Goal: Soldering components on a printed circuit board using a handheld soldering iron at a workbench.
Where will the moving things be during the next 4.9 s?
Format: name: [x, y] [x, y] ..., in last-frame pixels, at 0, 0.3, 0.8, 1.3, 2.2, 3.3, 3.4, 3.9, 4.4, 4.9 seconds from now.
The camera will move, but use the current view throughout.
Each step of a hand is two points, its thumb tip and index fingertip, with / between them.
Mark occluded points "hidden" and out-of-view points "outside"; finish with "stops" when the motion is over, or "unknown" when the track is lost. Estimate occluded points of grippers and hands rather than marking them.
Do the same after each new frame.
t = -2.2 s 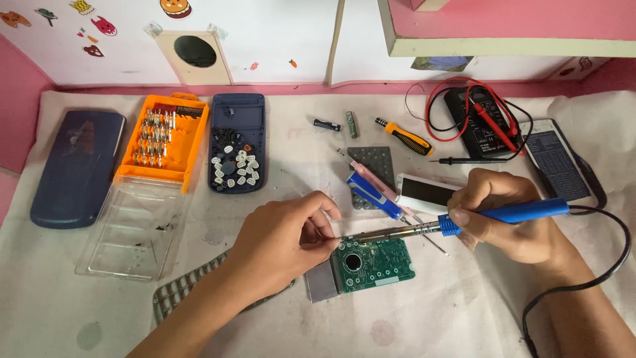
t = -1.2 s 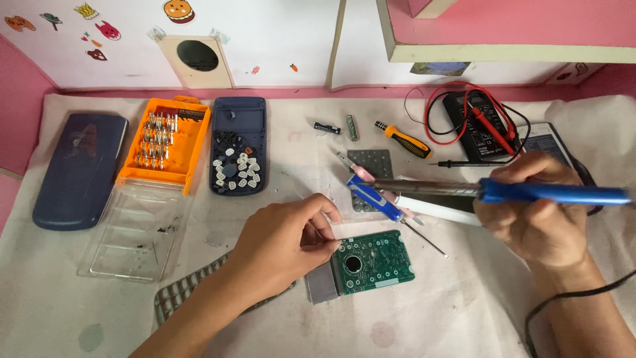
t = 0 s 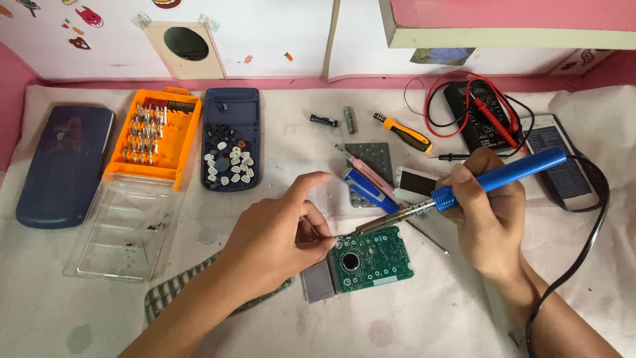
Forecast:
right hand: [459, 169]/[467, 189] [455, 172]/[459, 189] [452, 173]/[459, 192] [450, 175]/[457, 194] stops

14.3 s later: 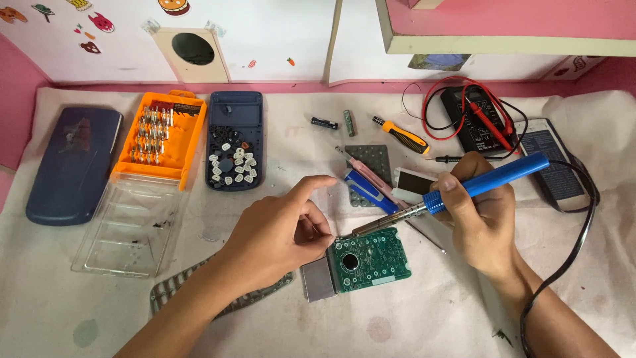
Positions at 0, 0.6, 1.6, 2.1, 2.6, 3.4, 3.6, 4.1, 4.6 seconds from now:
blue-handled soldering iron: [436, 201] [436, 202] [439, 215] stops
right hand: [443, 178]/[451, 194] [442, 179]/[450, 195] [445, 197]/[458, 207] stops

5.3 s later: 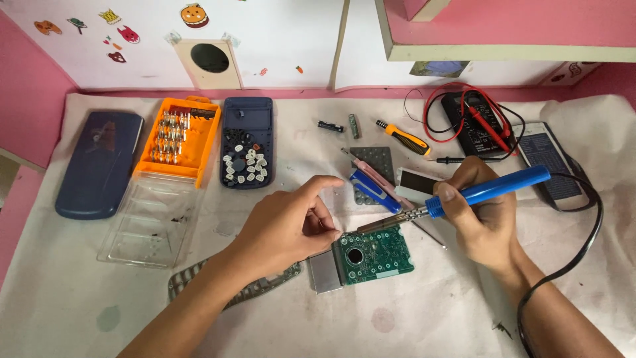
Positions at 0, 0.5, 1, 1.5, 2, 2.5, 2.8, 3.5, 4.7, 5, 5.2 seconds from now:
blue-handled soldering iron: [437, 206] [438, 207] [438, 207] [437, 205] [436, 207] [438, 203] [437, 204] [435, 203] [437, 223] [442, 216] [442, 207]
right hand: [443, 187]/[452, 198] [443, 187]/[454, 201] [445, 186]/[447, 195] [441, 185]/[444, 191] [441, 188]/[453, 198] [445, 185]/[459, 198] [444, 185]/[458, 198] [443, 184]/[457, 197] [441, 212]/[454, 215] [450, 203]/[458, 207] [451, 190]/[460, 196]

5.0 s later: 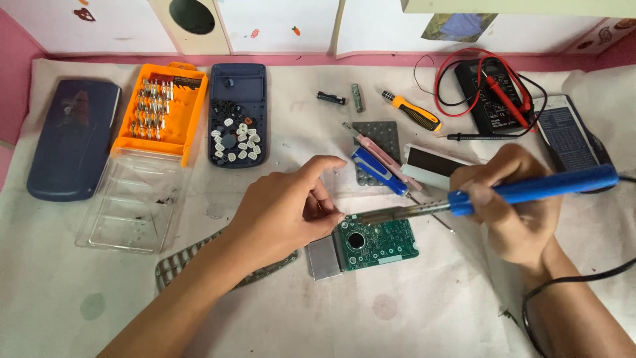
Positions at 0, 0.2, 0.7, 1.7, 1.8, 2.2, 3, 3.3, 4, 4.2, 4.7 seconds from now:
blue-handled soldering iron: [462, 203] [461, 192] [455, 190] stops
right hand: [473, 188]/[482, 193] [473, 173]/[483, 180] [464, 171]/[476, 179] stops

